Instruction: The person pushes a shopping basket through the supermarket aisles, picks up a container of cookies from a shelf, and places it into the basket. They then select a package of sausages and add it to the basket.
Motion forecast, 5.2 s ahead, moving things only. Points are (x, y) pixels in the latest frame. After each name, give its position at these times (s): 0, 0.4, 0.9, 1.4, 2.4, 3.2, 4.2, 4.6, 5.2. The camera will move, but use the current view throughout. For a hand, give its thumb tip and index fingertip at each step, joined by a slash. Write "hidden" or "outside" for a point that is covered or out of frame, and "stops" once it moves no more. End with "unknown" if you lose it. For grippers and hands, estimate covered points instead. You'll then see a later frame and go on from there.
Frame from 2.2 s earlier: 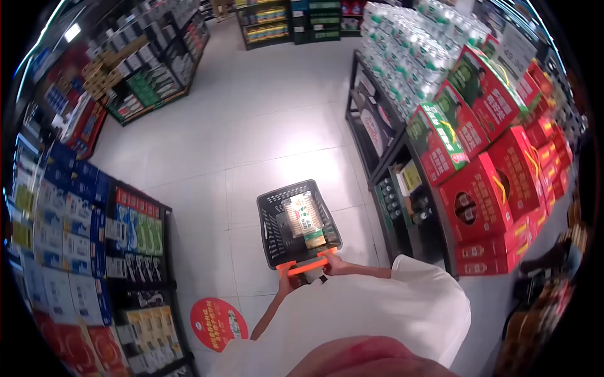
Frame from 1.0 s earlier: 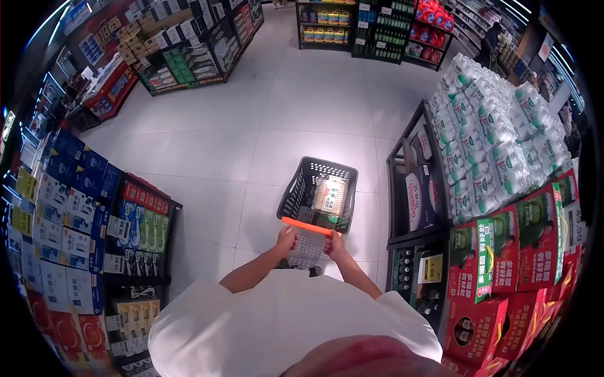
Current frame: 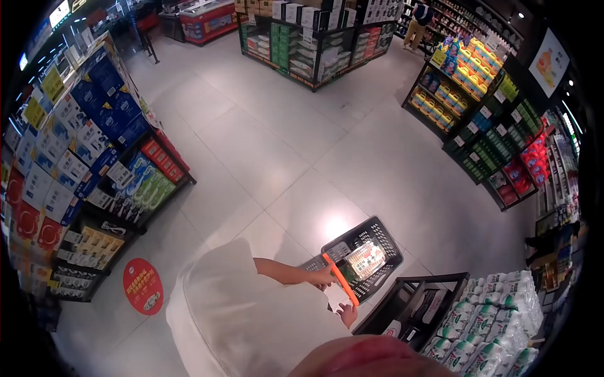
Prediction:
black wheeled shopping basket with orange handle: (362, 259) (389, 245) (418, 219) (445, 209) (474, 221) (490, 235) (512, 270) (515, 278) (517, 291)
left hand: (336, 281)/(335, 266) (368, 261)/(364, 246) (399, 230)/(394, 211) (420, 204)/(416, 199) (458, 195)/(455, 198) (485, 215)/(484, 218) (509, 253)/(509, 255) (511, 264)/(511, 267) (510, 276)/(509, 275)
right hand: (346, 305)/(356, 304) (370, 284)/(378, 280) (394, 266)/(401, 258) (420, 226)/(427, 224) (455, 213)/(452, 213) (473, 226)/(470, 239) (501, 266)/(499, 267) (506, 277)/(505, 278) (511, 293)/(509, 295)

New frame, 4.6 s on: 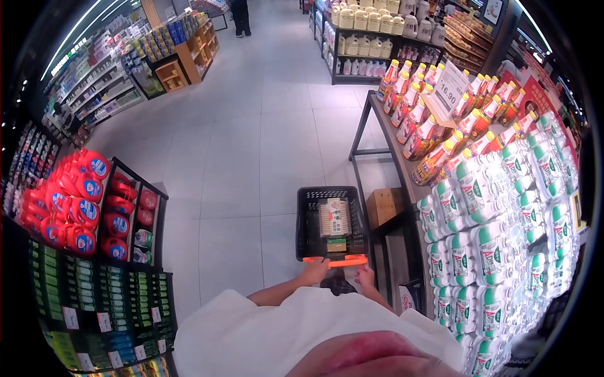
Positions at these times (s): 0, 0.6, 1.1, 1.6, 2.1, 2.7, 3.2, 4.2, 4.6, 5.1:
black wheeled shopping basket with orange handle: (331, 224) (327, 178) (308, 144) (294, 109) (291, 83) (285, 66) (285, 63) (288, 37) (287, 29) (289, 22)
left hand: (328, 269)/(327, 262) (321, 225)/(313, 221) (309, 182)/(307, 182) (292, 131)/(289, 130) (285, 102)/(283, 104) (284, 80)/(282, 83) (285, 72)/(283, 75) (283, 46)/(282, 48) (285, 36)/(284, 38) (286, 28)/(285, 30)
right hand: (357, 270)/(356, 266) (356, 211)/(354, 207) (344, 171)/(344, 161) (306, 134)/(305, 133) (293, 102)/(296, 103) (290, 80)/(294, 81) (292, 76)/(295, 77) (288, 45)/(291, 47) (290, 36)/(292, 37) (290, 26)/(292, 28)

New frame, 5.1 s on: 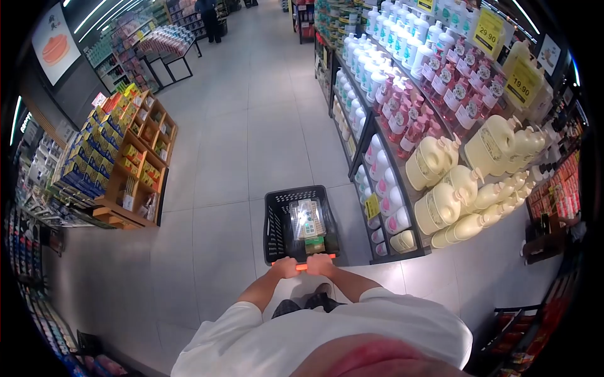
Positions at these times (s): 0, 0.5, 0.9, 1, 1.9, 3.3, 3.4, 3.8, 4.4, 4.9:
black wheeled shopping basket with orange handle: (301, 226) (290, 167) (285, 141) (285, 134) (281, 83) (279, 40) (278, 42) (276, 39) (274, 32) (272, 27)
left hand: (298, 272)/(293, 268) (297, 171)/(295, 161) (151, 25)/(150, 11) (161, 19)/(157, 7) outside (271, 46)/(272, 43) (271, 52)/(272, 49) (273, 49)/(271, 50) (275, 40)/(274, 42) (272, 33)/(270, 35)
right hand: (310, 269)/(313, 266) (297, 202)/(300, 200) (294, 169)/(299, 168) (293, 162)/(298, 161) (289, 97)/(289, 98) (280, 52)/(281, 53) (279, 52)/(281, 53) (279, 45)/(281, 46) (280, 36)/(282, 37) (276, 31)/(277, 32)

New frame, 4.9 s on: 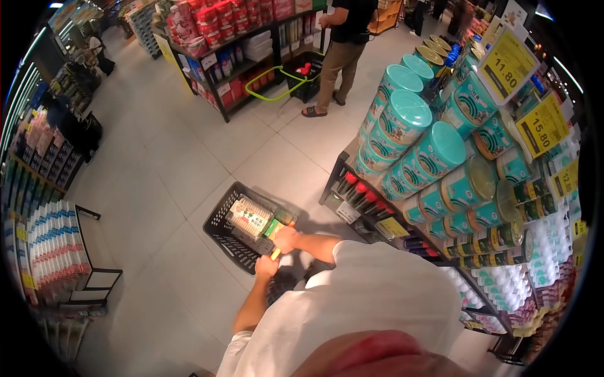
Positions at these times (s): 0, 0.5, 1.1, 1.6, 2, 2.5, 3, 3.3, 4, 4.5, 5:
black wheeled shopping basket with orange handle: (249, 226) (209, 195) (175, 154) (159, 126) (145, 113) (139, 100) (138, 86) (136, 80) (132, 72) (134, 63) (137, 53)
left hand: (278, 260)/(271, 259) (229, 228)/(227, 227) (186, 182)/(186, 183) (168, 144)/(168, 146) (153, 123)/(153, 125) (142, 109)/(142, 112) (138, 97)/(138, 100) (134, 91)/(134, 94) (132, 77)/(132, 80) (131, 69)/(131, 71) (132, 62)/(133, 61)
right hand: (284, 249)/(285, 245) (239, 218)/(240, 216) (192, 173)/(196, 171) (172, 136)/(176, 135) (158, 118)/(161, 117) (147, 105)/(151, 104) (141, 92)/(144, 92) (137, 86)/(140, 86) (135, 75)/(137, 75) (133, 69)/(136, 69) (133, 58)/(136, 58)

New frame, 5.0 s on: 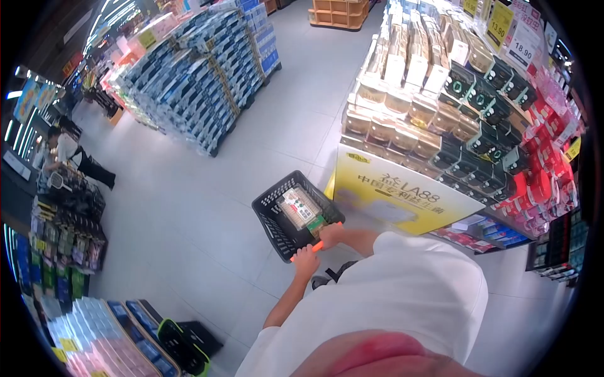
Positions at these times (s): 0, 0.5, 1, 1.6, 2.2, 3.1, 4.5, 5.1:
black wheeled shopping basket with orange handle: (297, 215) (277, 153) (280, 103) (292, 68) (314, 42) (331, 26) (320, 5) (305, 1)
left hand: (316, 256)/(310, 250) (270, 196)/(266, 185) (265, 129)/(266, 125) (281, 83)/(280, 85) (301, 50)/(300, 51) (329, 30)/(328, 32) (324, 9)/(322, 11) (313, 3)/(311, 5)
right hand: (323, 250)/(328, 242) (276, 188)/(282, 185) (268, 125)/(275, 125) (283, 83)/(290, 85) (303, 51)/(308, 53) (331, 30)/(335, 32) (326, 8)/(327, 9) (314, 3)/(315, 3)

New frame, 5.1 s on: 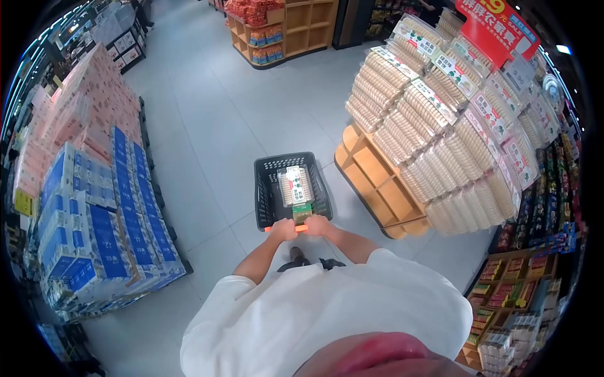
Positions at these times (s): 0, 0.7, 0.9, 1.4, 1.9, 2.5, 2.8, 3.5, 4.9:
black wheeled shopping basket with orange handle: (292, 190) (278, 126) (270, 111) (244, 80) (234, 59) (227, 41) (220, 33) (217, 21) outside
left hand: (296, 233)/(292, 229) (286, 170)/(283, 170) (278, 152)/(275, 153) (254, 110)/(252, 111) (241, 84)/(239, 85) (228, 60)/(226, 63) (221, 50)/(220, 52) (213, 32)/(211, 34) outside
right hand: (304, 231)/(309, 227) (294, 166)/(295, 165) (287, 149)/(288, 149) (262, 110)/(265, 110) (247, 82)/(250, 83) (233, 55)/(235, 56) (226, 47)/(228, 48) (217, 29)/(218, 29) outside

